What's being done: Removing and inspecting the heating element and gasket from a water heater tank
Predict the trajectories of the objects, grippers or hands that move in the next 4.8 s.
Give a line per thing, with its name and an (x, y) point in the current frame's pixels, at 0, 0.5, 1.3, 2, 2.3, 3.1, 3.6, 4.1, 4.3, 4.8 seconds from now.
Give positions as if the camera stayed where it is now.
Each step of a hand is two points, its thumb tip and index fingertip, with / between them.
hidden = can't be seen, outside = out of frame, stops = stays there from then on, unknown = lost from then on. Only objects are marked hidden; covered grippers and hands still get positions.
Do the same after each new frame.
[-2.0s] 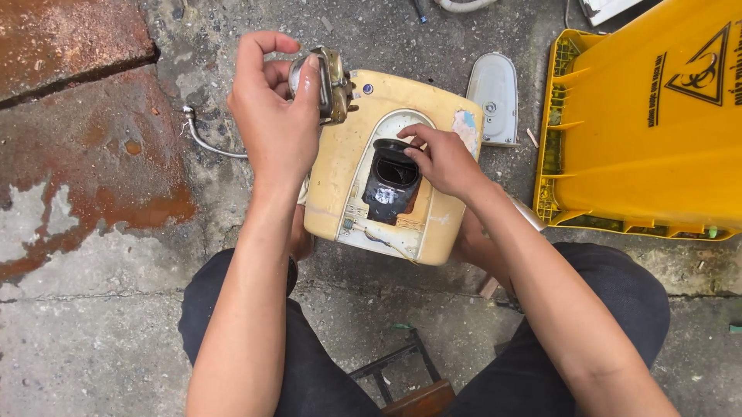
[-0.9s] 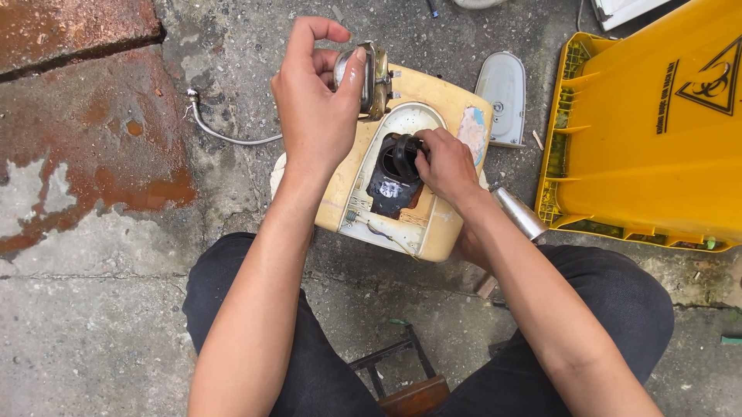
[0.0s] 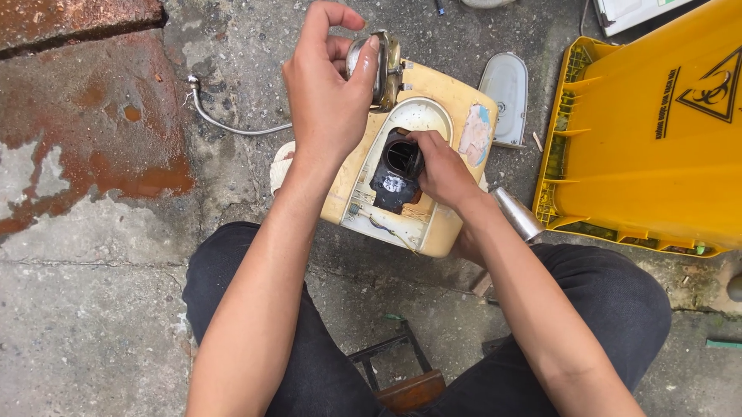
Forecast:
heating element with steel flange: (364, 70) (357, 73) (356, 72) (350, 70) (351, 69) (358, 72) (363, 70) (364, 72) (366, 72) (403, 90)
metal clamp bracket: (392, 73) (384, 77) (381, 75) (376, 72) (377, 71) (382, 75) (388, 72) (390, 73) (391, 73) (425, 98)
left hand: (371, 44)/(359, 31) (363, 48)/(353, 37) (360, 46)/(348, 33) (353, 43)/(341, 29) (355, 43)/(343, 31) (363, 47)/(352, 34) (368, 46)/(356, 32) (370, 46)/(359, 31) (372, 47)/(360, 31) (412, 74)/(407, 52)
right hand: (426, 176)/(409, 140) (402, 173)/(414, 140) (396, 169)/(412, 163) (407, 166)/(406, 161) (405, 168)/(410, 174) (407, 178)/(401, 172) (409, 166)/(401, 165) (408, 164)/(403, 163) (405, 163)/(404, 163) (420, 189)/(402, 165)

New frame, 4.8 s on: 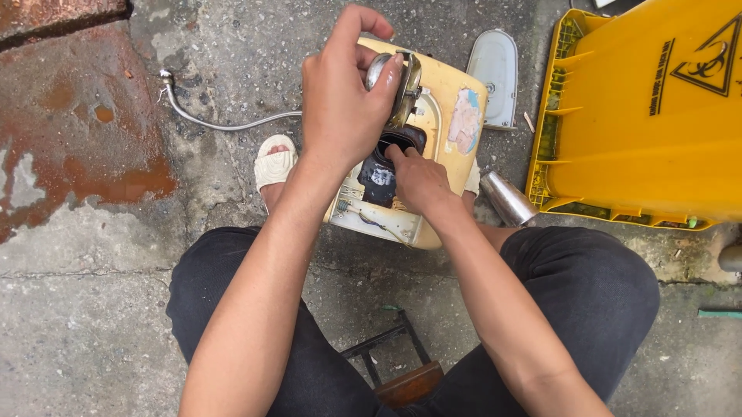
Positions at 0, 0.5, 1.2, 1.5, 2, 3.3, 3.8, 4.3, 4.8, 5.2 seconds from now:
heating element with steel flange: (384, 83) (382, 89) (373, 91) (380, 89) (387, 93) (393, 125) (399, 135) (407, 149) (407, 149) (412, 157)
metal clamp bracket: (408, 90) (404, 94) (392, 96) (399, 94) (408, 98) (455, 135) hidden hidden hidden hidden
left hand: (393, 64)/(385, 42) (390, 68)/(382, 44) (382, 72)/(369, 50) (385, 71)/(375, 49) (394, 77)/(387, 52) (449, 118)/(454, 100) (455, 137)/(461, 134) (472, 176)/(473, 167) (477, 165)/(479, 152) (477, 172)/(481, 157)
right hand: (411, 182)/(390, 157) (424, 170)/(394, 154) (419, 176)/(403, 160) (400, 162)/(406, 159) (413, 158)/(412, 170) (405, 203)/(394, 196) (400, 198)/(396, 206) (392, 194)/(389, 194) stops

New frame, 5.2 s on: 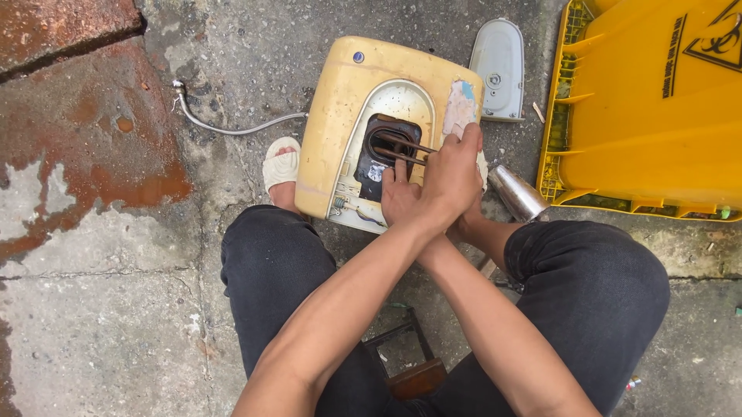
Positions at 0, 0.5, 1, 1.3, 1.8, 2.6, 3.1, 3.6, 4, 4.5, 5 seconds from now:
heating element with steel flange: (406, 148) (416, 126) (380, 136) (384, 134) (387, 139) (388, 137) (379, 135) (374, 137) (373, 140) (381, 142) (394, 139)
metal clamp bracket: hidden (429, 134) (391, 138) (394, 140) (395, 144) (395, 140) (387, 136) (384, 138) (384, 140) (391, 143) (394, 139)
left hand: (472, 161)/(475, 147) (418, 125)/(415, 110) (379, 123)/(377, 113) (386, 128)/(389, 115) (387, 132)/(392, 123) (389, 130)/(395, 125) (383, 121)/(384, 118) (370, 126)/(366, 124) (371, 131)/(367, 128) (380, 129)/(377, 127) (369, 139)/(383, 119)
right hand: (396, 188)/(392, 185) (398, 190)/(393, 183) (400, 188)/(392, 176) (404, 186)/(392, 172) (409, 191)/(393, 173) (426, 179)/(408, 179) (498, 108)/(484, 99) (500, 76)/(490, 70) (504, 79)/(494, 74) (491, 80)/(483, 72) (465, 118)/(458, 105)

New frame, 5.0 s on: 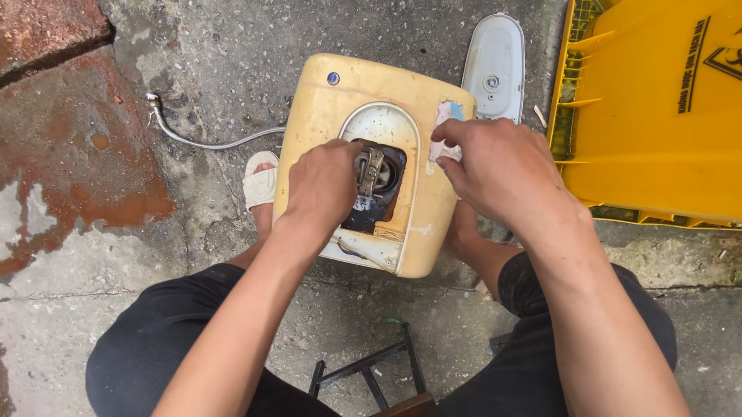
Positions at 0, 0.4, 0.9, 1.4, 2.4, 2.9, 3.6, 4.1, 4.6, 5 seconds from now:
heating element with steel flange: (371, 173) (359, 173) (355, 168) (357, 170) (366, 170) (364, 171) (358, 167) (369, 172) (369, 166) (373, 172)
metal clamp bracket: (371, 173) (365, 172) (365, 168) (365, 171) (363, 170) (363, 170) (365, 168) (445, 150) (467, 143) (457, 147)
left hand: (343, 176)/(358, 150) (328, 197)/(336, 178) (355, 210)/(350, 167) (340, 207)/(351, 167) (337, 208)/(350, 166) (336, 209)/(351, 167) (332, 204)/(348, 167) (354, 190)/(354, 149) (354, 176)/(358, 151) (352, 166)/(364, 153)
right hand: (446, 157)/(439, 139) (388, 185)/(385, 176) (373, 179)/(369, 165) (375, 179)/(369, 163) (392, 141)/(387, 133) (393, 140)/(388, 123) (377, 201)/(363, 138) (449, 198)/(455, 111) (470, 193)/(478, 101) (461, 193)/(465, 104)

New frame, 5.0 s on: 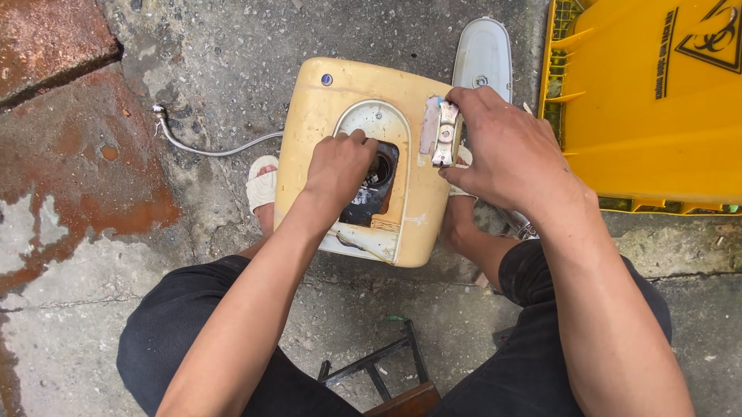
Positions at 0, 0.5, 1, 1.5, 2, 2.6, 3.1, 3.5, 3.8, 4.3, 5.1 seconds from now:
heating element with steel flange: (372, 169) (370, 165) (359, 158) (385, 187) (384, 171) (395, 184) (392, 185) (387, 178) (390, 178) (380, 171) (388, 160)
metal clamp bracket: (445, 134) (456, 133) (455, 144) (432, 145) (440, 144) (437, 140) (428, 140) (425, 133) stops
left hand: (352, 164)/(363, 152) (355, 168)/(359, 153) (351, 149)/(357, 142) (383, 197)/(380, 192) (424, 192)/(421, 188) (435, 218)/(439, 208) (436, 215)/(437, 210) (455, 241)/(451, 215) (454, 271)/(458, 233) (330, 214)/(339, 208) (368, 185)/(373, 107)
right hand: (451, 176)/(451, 94) (464, 173)/(461, 96) (468, 172)/(450, 109) (438, 175)/(434, 119) (446, 176)/(447, 119) (443, 170)/(438, 117) (431, 171)/(432, 112) (402, 186)/(408, 165) (402, 207)/(408, 177) (395, 194)/(406, 178) (414, 182)/(414, 168)

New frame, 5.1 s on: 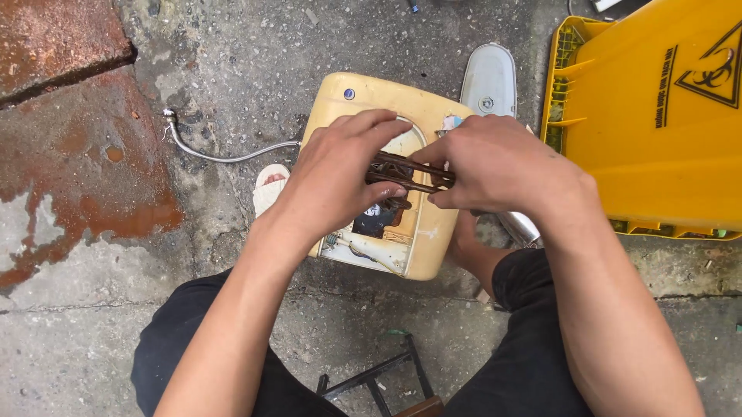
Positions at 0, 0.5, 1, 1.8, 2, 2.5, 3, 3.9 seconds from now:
heating element with steel flange: (415, 174) (413, 96) outside outside outside outside (376, 13) (388, 46)
black rubber gasket: hidden (398, 123) (378, 35) (329, 53) (336, 47) (341, 59) (374, 62) (330, 30)
left hand: (394, 197)/(404, 123) (369, 128)/(375, 98) (339, 36)/outside (336, 32)/outside (341, 42)/(296, 1) (337, 54)/(315, 10) (390, 100)/(361, 25) (345, 61)/outside
right hand: (440, 196)/(439, 183) (503, 55)/outside (401, 82)/(417, 41) (347, 92)/(349, 77) (354, 81)/(358, 71) (453, 47)/outside (465, 40)/outside (471, 54)/(469, 19)

